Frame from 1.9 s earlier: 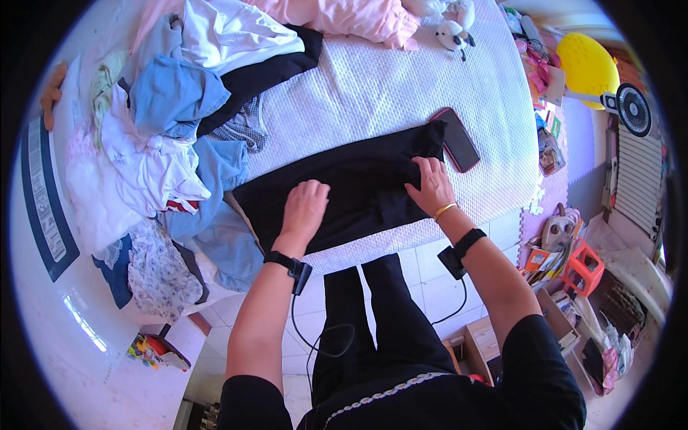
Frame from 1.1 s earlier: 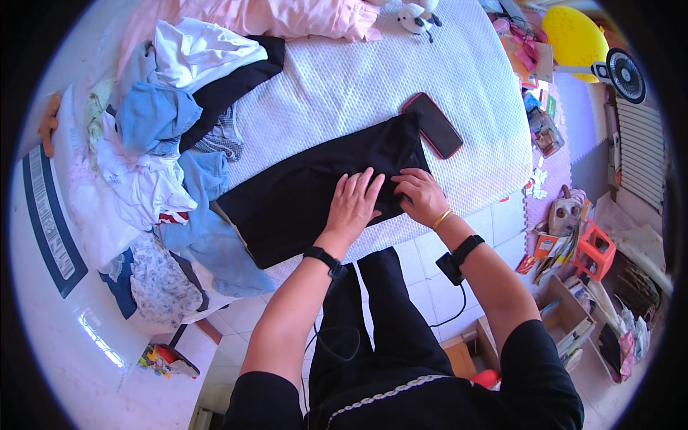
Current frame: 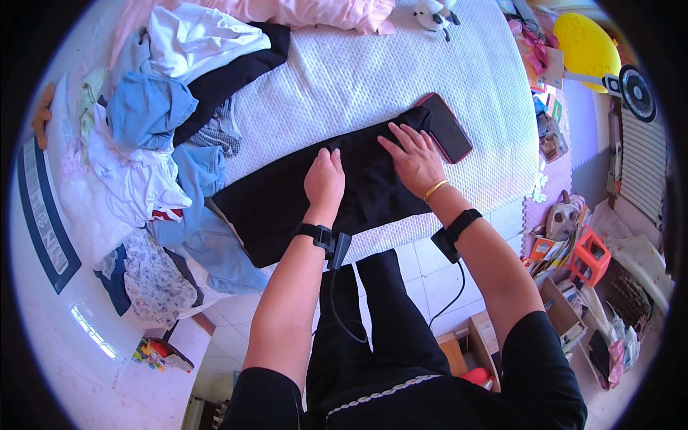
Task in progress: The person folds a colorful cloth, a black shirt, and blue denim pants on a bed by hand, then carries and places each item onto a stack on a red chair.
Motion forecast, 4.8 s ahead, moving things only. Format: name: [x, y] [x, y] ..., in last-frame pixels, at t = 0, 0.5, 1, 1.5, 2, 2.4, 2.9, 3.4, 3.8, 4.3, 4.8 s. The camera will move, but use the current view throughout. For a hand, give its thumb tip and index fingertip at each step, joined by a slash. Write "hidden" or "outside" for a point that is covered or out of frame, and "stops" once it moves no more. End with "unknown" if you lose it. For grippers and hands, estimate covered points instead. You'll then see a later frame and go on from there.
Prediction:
black garment: [342, 185] [336, 181] [330, 183] [329, 189] [331, 183] [345, 181] [346, 176] [371, 169] [380, 171] [377, 168] [371, 163]
left hand: [335, 158]/[327, 170] [344, 196]/[333, 199] [284, 197]/[284, 188] [253, 211]/[255, 209] [243, 208]/[245, 201] [244, 193]/[239, 186] [234, 194]/[227, 184] [306, 146]/[309, 143] [373, 122]/[373, 118] [384, 117]/[386, 105] [320, 175]/[326, 157]
right hand: [395, 165]/[382, 141] [386, 171]/[382, 143] [346, 192]/[339, 173] [359, 170]/[356, 168] [327, 223]/[319, 219] [289, 252]/[276, 239] [292, 253]/[291, 239] [339, 246]/[344, 235] [389, 216]/[389, 208] [405, 204]/[412, 192] [411, 204]/[408, 177]

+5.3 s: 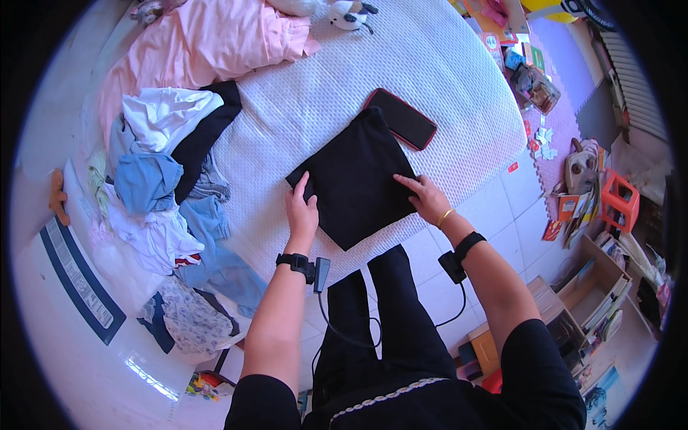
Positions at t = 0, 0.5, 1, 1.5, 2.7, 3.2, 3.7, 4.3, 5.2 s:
black garment: [353, 178] [336, 196] [341, 201] [340, 203] [340, 203] [338, 200] [363, 217] [473, 288] [499, 385]
left hand: [311, 206]/[301, 181] [299, 236]/[281, 209] [321, 262]/[312, 253] [321, 264]/[314, 255] [307, 240]/[298, 218] [305, 235]/[294, 204] [311, 241]/[311, 204] [427, 269]/[474, 254] [511, 369]/[524, 377]
right hand: [407, 209]/[391, 184] [390, 224]/[379, 202] [372, 161]/[364, 143] [369, 165]/[367, 160] [386, 220]/[371, 180] [379, 219]/[369, 172] [400, 251]/[410, 197] [457, 325]/[505, 302] [476, 397]/[496, 400]

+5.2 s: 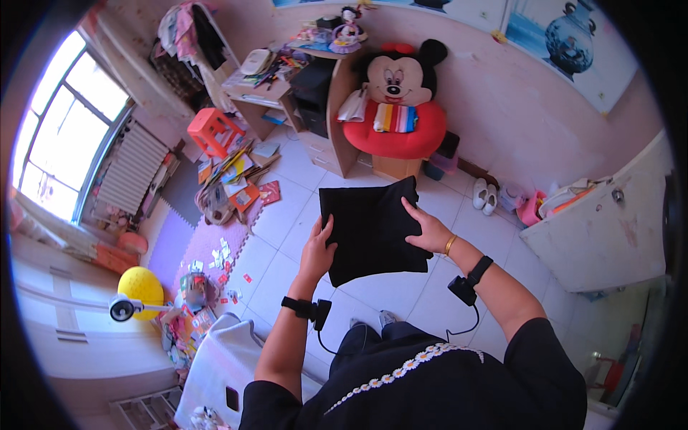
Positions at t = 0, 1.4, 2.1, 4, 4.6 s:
black garment: [372, 230] [397, 119] [396, 133] stops
left hand: [331, 256]/[330, 223] [366, 145]/[371, 126] [361, 154]/[370, 141] [375, 199]/[378, 188] [352, 263]/[339, 250]
right hand: [403, 250]/[398, 205] [416, 150]/[416, 124] [425, 160]/[423, 147] [425, 180]/[410, 157] [360, 226]/[324, 216]

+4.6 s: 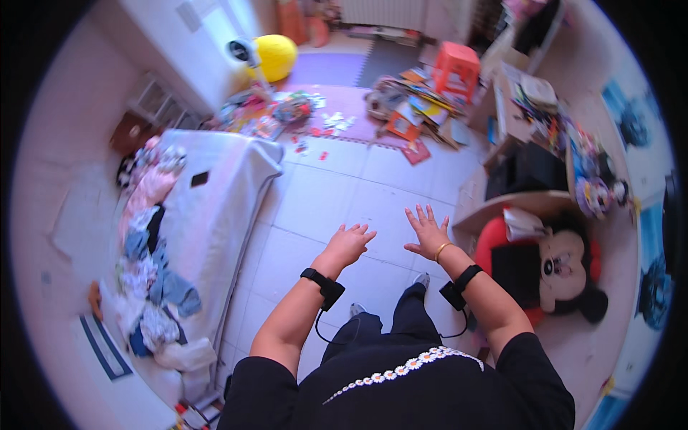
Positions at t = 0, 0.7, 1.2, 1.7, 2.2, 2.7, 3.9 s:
blue denim pants: [172, 288] [172, 288] [172, 288] [172, 288] [172, 288] [188, 293] [120, 271]
left hand: [360, 259]/[371, 243] [248, 314]/[237, 296] [217, 304]/[206, 291] [197, 309]/[189, 298] [188, 307]/[186, 301] [197, 305]/[192, 300] [114, 272]/[111, 263]

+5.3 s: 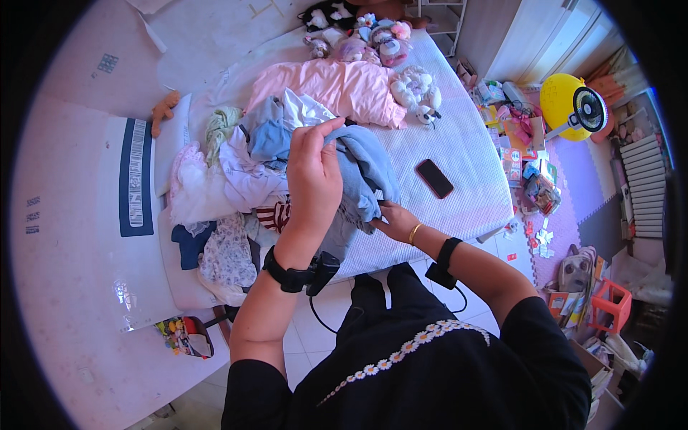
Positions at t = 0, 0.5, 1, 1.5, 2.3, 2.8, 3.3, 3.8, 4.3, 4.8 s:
blue denim pants: [360, 177] [322, 188] [331, 204] [345, 214] [344, 228] [341, 227] [342, 224] [331, 221] [295, 199] [281, 210]
left hand: [328, 151]/[337, 130] [260, 175]/[260, 160] [333, 227]/[311, 208] [327, 209]/[316, 200] [326, 217]/[324, 194] [321, 213]/[320, 196] [334, 206]/[324, 189] [310, 188]/[295, 181] [240, 159]/[222, 154] [277, 190]/[233, 146]
right hand: [367, 234]/[369, 209] [373, 202]/[368, 197] [344, 172]/[336, 177] [346, 184]/[349, 165] [351, 209]/[347, 190] [353, 198]/[349, 183] [353, 197]/[348, 178] [357, 194]/[327, 193] [304, 151]/[279, 146] [243, 191]/[261, 129]

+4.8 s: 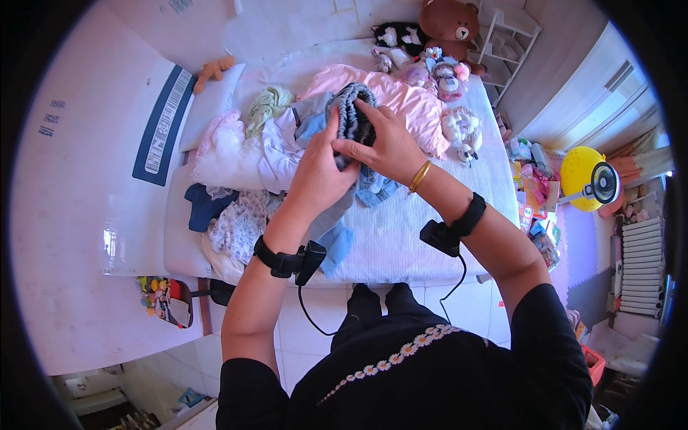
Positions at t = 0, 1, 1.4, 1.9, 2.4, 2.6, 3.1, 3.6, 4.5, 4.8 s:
blue denim pants: [349, 188] [361, 126] [359, 121] [309, 113] [368, 218] [365, 227] [375, 239] [379, 245] [392, 236] [386, 242]
left hand: [354, 168]/[329, 113] [391, 198]/[355, 162] [321, 177]/[317, 170] [223, 164]/[208, 147] [349, 255]/[350, 238] [352, 252]/[350, 238] [373, 259]/[373, 250] [383, 250]/[384, 242] [403, 213]/[400, 209] [387, 227]/[383, 217]
right hand: [329, 156]/[354, 111] [366, 112]/[380, 73] [379, 110]/[386, 60] [408, 115]/[404, 74] [448, 237]/[448, 220] [447, 257]/[450, 240] [462, 277]/[468, 263] [459, 246]/[473, 230] [464, 233]/[475, 217] [448, 259]/[455, 250]

